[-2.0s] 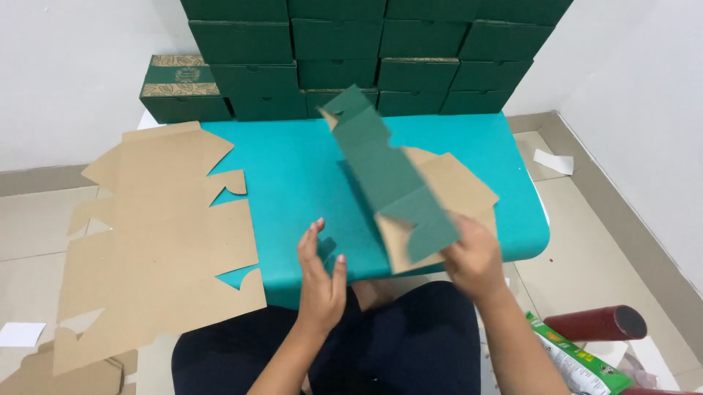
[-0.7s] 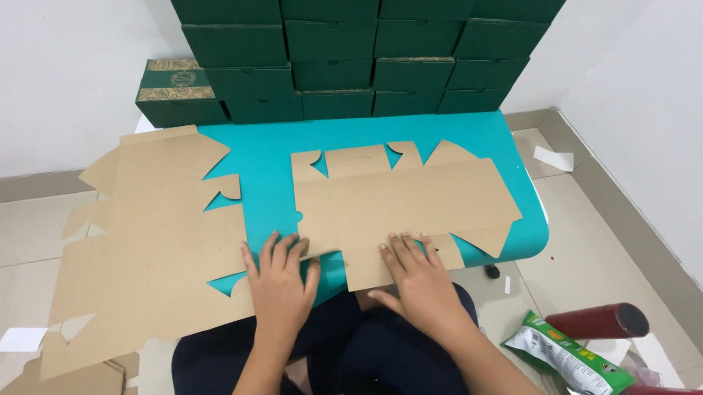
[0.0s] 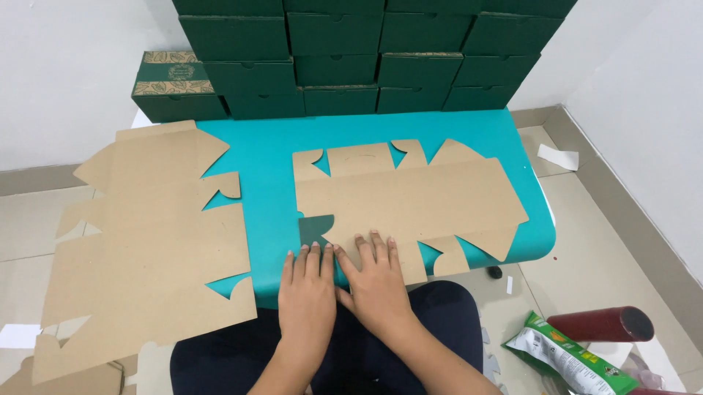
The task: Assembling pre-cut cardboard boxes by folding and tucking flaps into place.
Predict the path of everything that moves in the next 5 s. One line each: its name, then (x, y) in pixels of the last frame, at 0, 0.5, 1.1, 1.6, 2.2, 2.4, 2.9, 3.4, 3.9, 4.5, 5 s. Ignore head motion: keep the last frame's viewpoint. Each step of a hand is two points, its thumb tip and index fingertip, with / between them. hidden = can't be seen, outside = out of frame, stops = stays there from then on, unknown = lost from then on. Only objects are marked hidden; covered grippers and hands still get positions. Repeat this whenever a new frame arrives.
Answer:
left hand: (331, 277)/(325, 245) (331, 278)/(325, 247) (367, 279)/(343, 243) (357, 277)/(341, 248) (364, 275)/(341, 247) (365, 279)/(340, 248) (422, 290)/(414, 233) (411, 292)/(409, 238) (415, 290)/(409, 241) (414, 282)/(408, 241) (429, 288)/(442, 238)
right hand: (335, 289)/(337, 244) (362, 293)/(342, 247) (392, 235)/(407, 201) (363, 262)/(365, 245) (411, 245)/(413, 237) (396, 263)/(412, 236) (444, 269)/(436, 252) (432, 242)/(455, 217) (432, 239)/(433, 230) (420, 291)/(425, 269) (441, 269)/(451, 241)

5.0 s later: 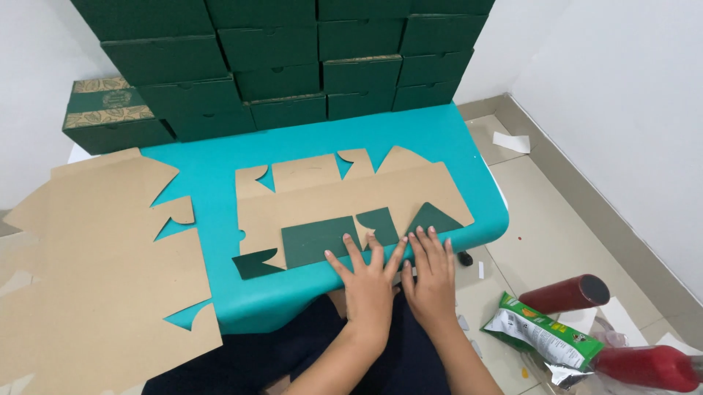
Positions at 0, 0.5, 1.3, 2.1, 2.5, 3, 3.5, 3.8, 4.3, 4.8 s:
green and brown cardboard box blank: (354, 206) (350, 208) (351, 207) (345, 205) (342, 205) (374, 205) (427, 221) (376, 217) (348, 208) (346, 216)
left hand: (398, 284)/(404, 234) (397, 287)/(399, 234) (397, 287)/(400, 235) (394, 284)/(402, 235) (391, 287)/(401, 235) (408, 303)/(407, 247) (405, 329)/(402, 276) (272, 277)/(209, 249) (278, 291)/(249, 263) (289, 288)/(254, 263)
right hand: (405, 264)/(411, 236) (447, 240)/(446, 226) (445, 238)/(445, 228) (406, 174)/(412, 160) (405, 156)/(399, 138) (454, 171)/(454, 165) (514, 261)/(481, 267) (393, 292)/(384, 282) (281, 256)/(292, 251) (276, 242)/(273, 210)

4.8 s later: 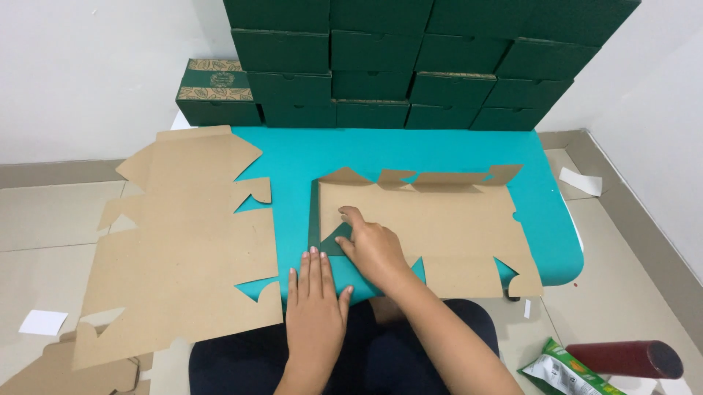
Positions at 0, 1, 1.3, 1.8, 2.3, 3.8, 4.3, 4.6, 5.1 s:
left hand: (351, 288)/(322, 256) (364, 308)/(324, 258) (364, 308)/(325, 257) (364, 306)/(323, 258) (366, 308)/(325, 259) (352, 312)/(333, 256) (341, 304)/(324, 251) (370, 315)/(349, 259) (418, 309)/(406, 248)
right hand: (344, 240)/(346, 208) (373, 272)/(375, 254) (362, 289)/(377, 254) (416, 266)/(415, 252) (406, 255)/(407, 242) (392, 229)/(404, 239) (381, 245)/(395, 242) (399, 274)/(412, 240) (448, 302)/(474, 265)

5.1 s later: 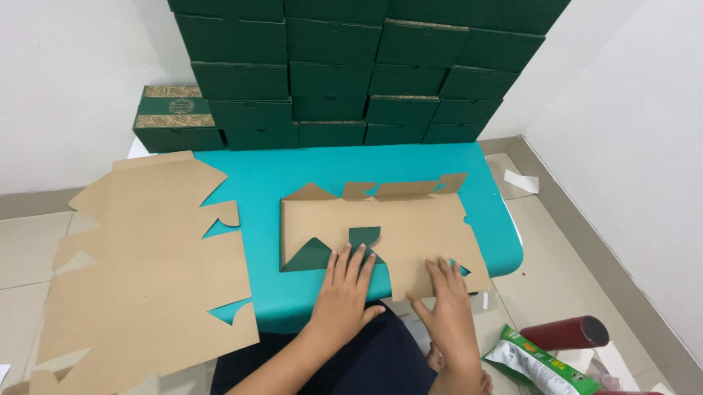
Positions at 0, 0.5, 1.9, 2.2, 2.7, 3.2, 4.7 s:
green and brown cardboard box blank: (377, 230) (358, 225) (344, 223) (344, 222) (343, 222) (342, 223) (336, 222)
left hand: (384, 309)/(369, 254) (374, 302)/(362, 245) (375, 304)/(365, 250) (376, 303)/(364, 249) (376, 303)/(365, 250) (383, 303)/(362, 248) (382, 254)/(379, 239)
right hand: (410, 300)/(429, 264) (413, 278)/(424, 264) (385, 278)/(403, 251) (445, 283)/(464, 263) (402, 257)/(423, 235) (428, 249)/(452, 227) (412, 247)/(400, 239)

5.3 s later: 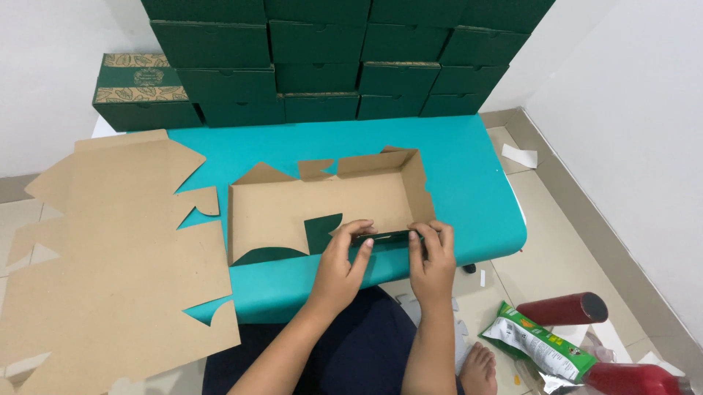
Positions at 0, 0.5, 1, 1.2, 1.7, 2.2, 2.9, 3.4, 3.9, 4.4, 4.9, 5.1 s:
green and brown cardboard box blank: (327, 211) (326, 212) (320, 208) (321, 211) (315, 208) (312, 215) (328, 202) (332, 197) (337, 175) (363, 190) (370, 190) (374, 193)
left hand: (370, 241)/(372, 223) (322, 255)/(298, 225) (339, 248)/(339, 236) (339, 248)/(337, 237) (347, 258)/(349, 248) (334, 251)/(331, 245) (358, 254)/(356, 248) (370, 263)/(365, 239) (355, 264)/(347, 253) (367, 270)/(348, 235) (346, 260)/(348, 251) (342, 253)/(343, 245)
right hand: (416, 231)/(409, 228) (412, 240)/(411, 236) (398, 249)/(395, 243) (398, 250)/(396, 244) (387, 254)/(384, 247) (388, 257)/(384, 250) (387, 257)/(385, 250) (407, 249)/(408, 241) (423, 245)/(433, 222) (397, 260)/(377, 256) (389, 264)/(392, 227) (383, 260)/(386, 239)

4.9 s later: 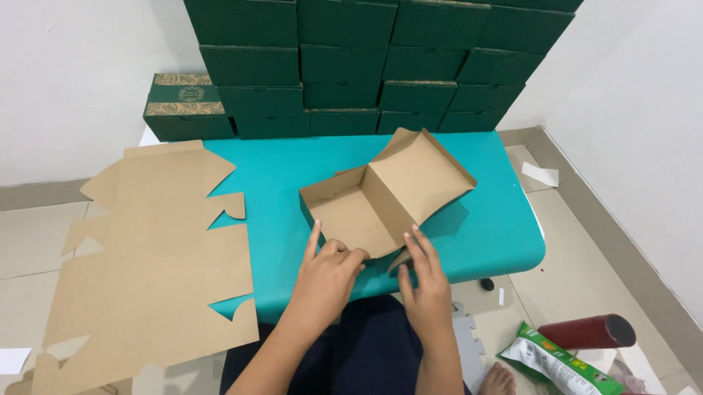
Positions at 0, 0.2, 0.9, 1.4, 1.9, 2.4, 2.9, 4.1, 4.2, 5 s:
green and brown cardboard box blank: (384, 200) (388, 203) (403, 209) (405, 207) (400, 208) (401, 211) (401, 208) (381, 208) (381, 208) (375, 207)
left hand: (360, 265)/(363, 257) (357, 259)/(358, 251) (359, 262)/(363, 251) (358, 265)/(363, 250) (345, 257)/(337, 248) (359, 261)/(361, 235) (369, 269)/(366, 223) (342, 262)/(337, 223) (325, 243)/(324, 205) (328, 169)/(317, 157)
right hand: (402, 271)/(405, 236) (396, 268)/(399, 247) (389, 264)/(386, 250) (384, 268)/(376, 247) (384, 266)/(376, 250) (383, 267)/(375, 248) (382, 268)/(376, 245) (443, 257)/(426, 226) (460, 229)/(451, 208) (434, 180)/(430, 166)

